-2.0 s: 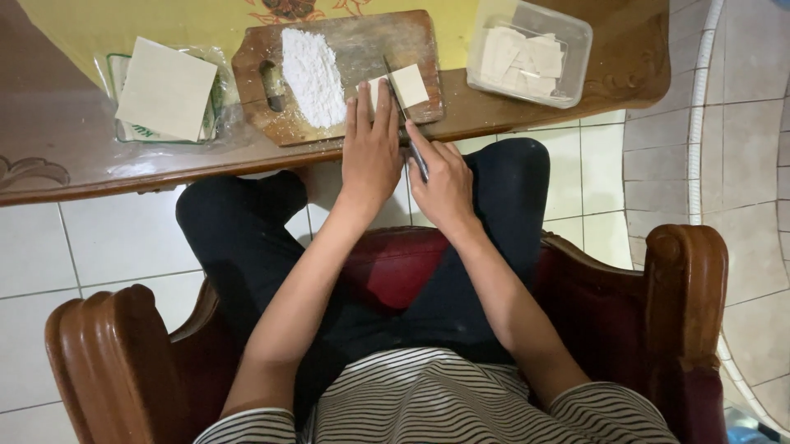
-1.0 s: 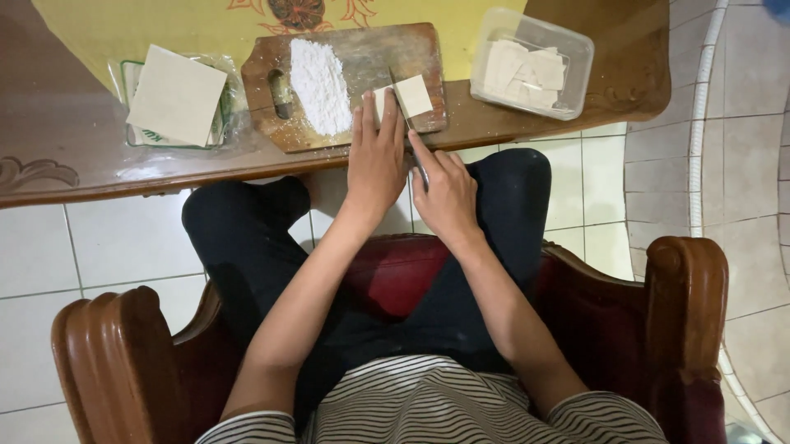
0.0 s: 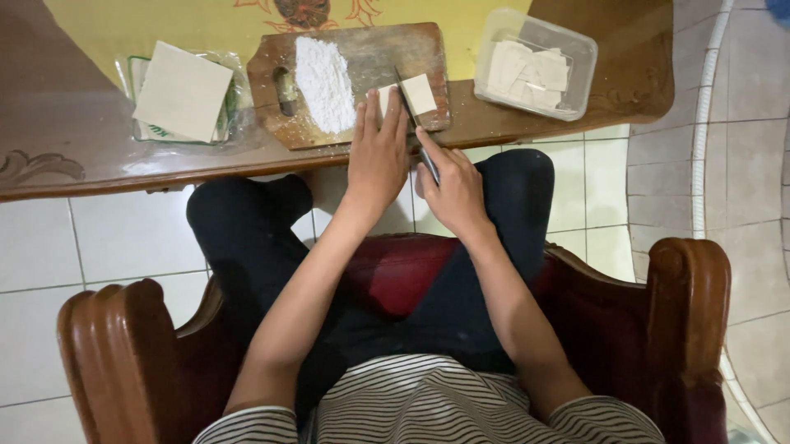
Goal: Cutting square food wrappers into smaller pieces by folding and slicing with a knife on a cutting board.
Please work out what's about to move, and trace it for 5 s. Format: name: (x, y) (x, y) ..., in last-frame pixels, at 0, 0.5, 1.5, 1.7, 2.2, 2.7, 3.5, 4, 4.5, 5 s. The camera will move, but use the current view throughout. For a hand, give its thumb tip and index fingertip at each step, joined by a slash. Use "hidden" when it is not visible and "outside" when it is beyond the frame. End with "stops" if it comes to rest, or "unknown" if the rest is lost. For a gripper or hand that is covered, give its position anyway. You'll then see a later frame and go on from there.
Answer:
kitchen knife with dark handle: (416, 125) (414, 118) (419, 132) (413, 117) (434, 170) (456, 139) (456, 140) (453, 141) (447, 144) (447, 142)
left hand: (404, 148)/(404, 105) (397, 145)/(403, 112) (400, 138)/(403, 107) (403, 140)/(405, 109) (400, 142)/(402, 102) (402, 130)/(383, 85) (370, 98)/(383, 97) (420, 115)/(410, 83) (423, 116)/(406, 74) (418, 118)/(406, 72)
right hand: (423, 165)/(418, 128) (417, 156)/(414, 120) (428, 175)/(422, 137) (420, 157)/(417, 119) (439, 208)/(437, 175) (453, 179)/(459, 141) (454, 179)/(459, 141) (452, 179)/(456, 143) (447, 184)/(453, 146) (448, 183)/(451, 147)

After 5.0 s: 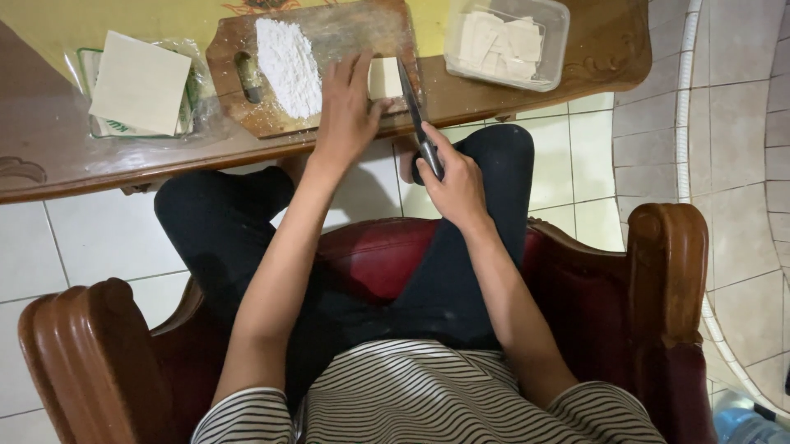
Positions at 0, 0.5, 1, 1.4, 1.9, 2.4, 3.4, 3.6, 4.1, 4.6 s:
kitchen knife with dark handle: (417, 120) (414, 119) (419, 136) (420, 137) (426, 131) (417, 137) (420, 125) (418, 125) (422, 120) (410, 125)
small folded wrapper strip: (384, 78) (385, 77) (392, 80) (391, 95) (391, 78) (395, 68) (395, 72) (395, 76) (396, 69) (396, 67)
left hand: (389, 97)/(371, 48) (381, 94)/(373, 53) (390, 99)/(383, 61) (386, 115)/(383, 69) (392, 84)/(393, 73) (389, 80)/(402, 62) (384, 89)/(398, 61) (387, 87)/(397, 62) (379, 96)/(397, 61) (378, 93)/(398, 58)
right hand: (422, 161)/(423, 124) (417, 161)/(421, 122) (420, 163)/(423, 125) (418, 160)/(420, 123) (423, 154)/(435, 113) (413, 159)/(422, 118) (418, 159)/(423, 134) (416, 160)/(423, 134) (418, 158)/(426, 135) (411, 162)/(418, 138)

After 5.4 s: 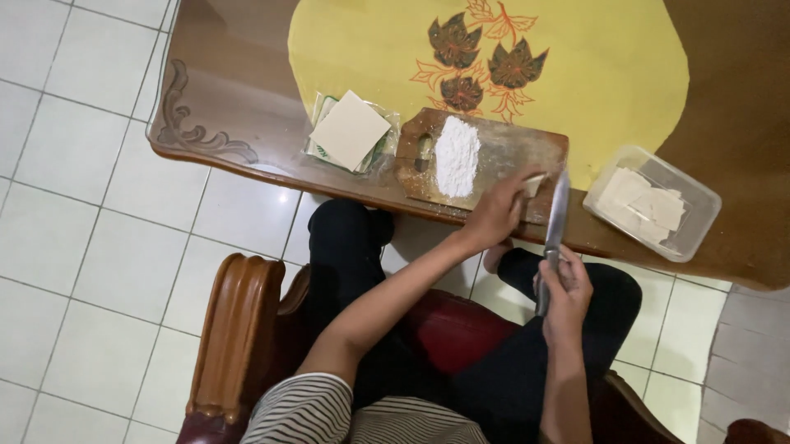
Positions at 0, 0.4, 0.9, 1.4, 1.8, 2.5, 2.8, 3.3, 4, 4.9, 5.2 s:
kitchen knife with dark handle: (553, 242) (592, 227) (538, 216) (538, 210) (556, 207) (609, 210) (673, 206) (664, 193) (652, 195) (730, 230) (728, 237)
small folded wrapper strip: (533, 184) (530, 214) (530, 209) (519, 202) (514, 197) (515, 199) (516, 198) (524, 209) (526, 229) (616, 187) (640, 188)
left hand: (523, 197)/(541, 172) (536, 217)/(542, 185) (538, 207)/(544, 185) (537, 203)/(531, 184) (526, 190)/(526, 170) (517, 196)/(537, 164) (517, 194)/(534, 164) (530, 205)/(544, 178) (538, 229)/(542, 202) (633, 191)/(621, 179) (657, 197)/(650, 175)
right hand: (543, 263)/(556, 246) (567, 240)/(585, 232) (546, 217)/(532, 220) (528, 225)/(531, 216) (544, 222)/(553, 214) (580, 223)/(600, 217) (611, 231)/(651, 226) (638, 222)/(667, 215) (619, 224)/(663, 212) (662, 240)/(708, 254) (667, 244)/(715, 264)

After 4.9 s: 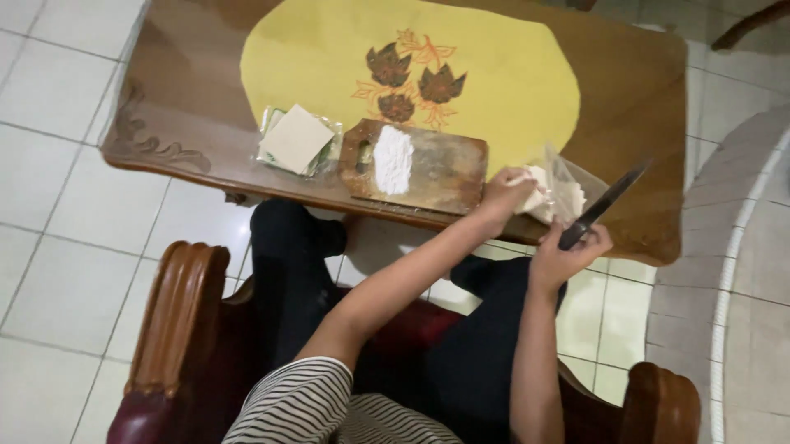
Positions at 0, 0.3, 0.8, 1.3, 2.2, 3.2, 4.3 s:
kitchen knife with dark handle: (604, 205) (605, 211) (597, 207) (572, 192) (524, 179) (527, 179) (536, 179)
small folded wrapper strip: (523, 180) (543, 181) hidden hidden hidden hidden hidden
left hand: (535, 181)/(528, 174) (555, 186)/(550, 170) (580, 176)/(579, 159) (500, 181)/(518, 153) (346, 166)/(310, 126) (320, 155)/(289, 131) (319, 154)/(270, 117)
right hand: (558, 219)/(590, 226) (563, 223)/(598, 234) (560, 221)/(594, 232) (543, 215)/(577, 218) (515, 208)/(547, 198) (520, 207)/(548, 200) (523, 207)/(551, 201)

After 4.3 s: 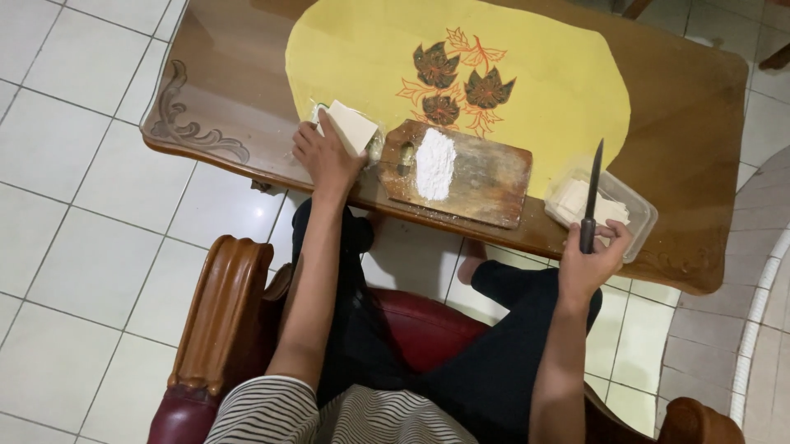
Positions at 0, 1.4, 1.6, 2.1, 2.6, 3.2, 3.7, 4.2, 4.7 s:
kitchen knife with dark handle: (592, 197) (557, 188) (521, 166) (512, 171) (520, 175) (470, 186) (463, 182) (484, 177) (486, 183)
large square wrapper sheet: (347, 128) (388, 133) (438, 163) (456, 173) (460, 163) (454, 165) (447, 167) stops
left hand: (364, 154)/(320, 113) (367, 115)/(368, 89) (423, 142)/(429, 112) (432, 147)/(441, 136) (437, 152)/(462, 132) (453, 158)/(472, 133) (447, 159)/(467, 139) (439, 154)/(458, 137) (442, 153)/(461, 139)
right hand: (575, 224)/(608, 222) (529, 214)/(559, 203) (503, 184)/(512, 170) (476, 192)/(501, 167) (474, 188)/(509, 172) (476, 204)/(502, 178) (471, 197)/(497, 173) (486, 188)/(512, 168) (483, 194)/(509, 177)

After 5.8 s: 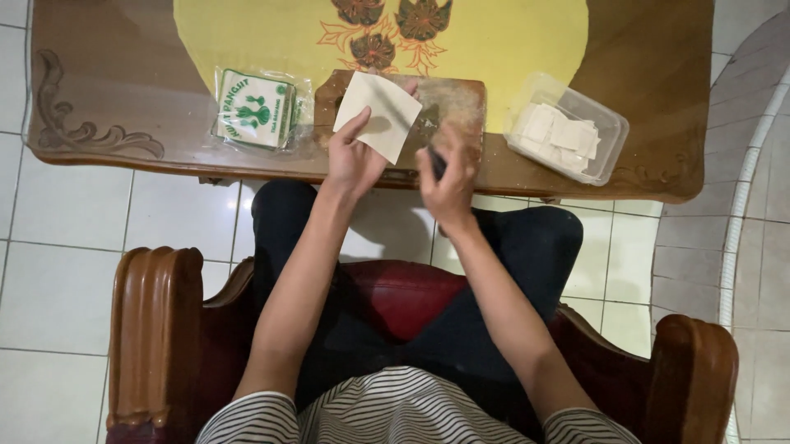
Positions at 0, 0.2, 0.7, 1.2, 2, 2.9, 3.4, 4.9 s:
kitchen knife with dark handle: (420, 136) (428, 128) (428, 133) (411, 134) (421, 122) (395, 141) (422, 121) (436, 131)
left hand: (372, 103)/(395, 78) (372, 102)/(396, 79) (378, 113)/(397, 77) (382, 117)/(403, 82) (384, 121)/(401, 87) (380, 113)/(396, 76) (379, 125)/(392, 96) (389, 124)/(402, 70)
right hand: (418, 148)/(441, 120) (428, 134)/(451, 106) (428, 143)/(445, 110) (417, 147)/(432, 113) (430, 137)/(452, 102) (413, 153)/(433, 115) (428, 139)/(456, 103) (437, 144)/(458, 117)

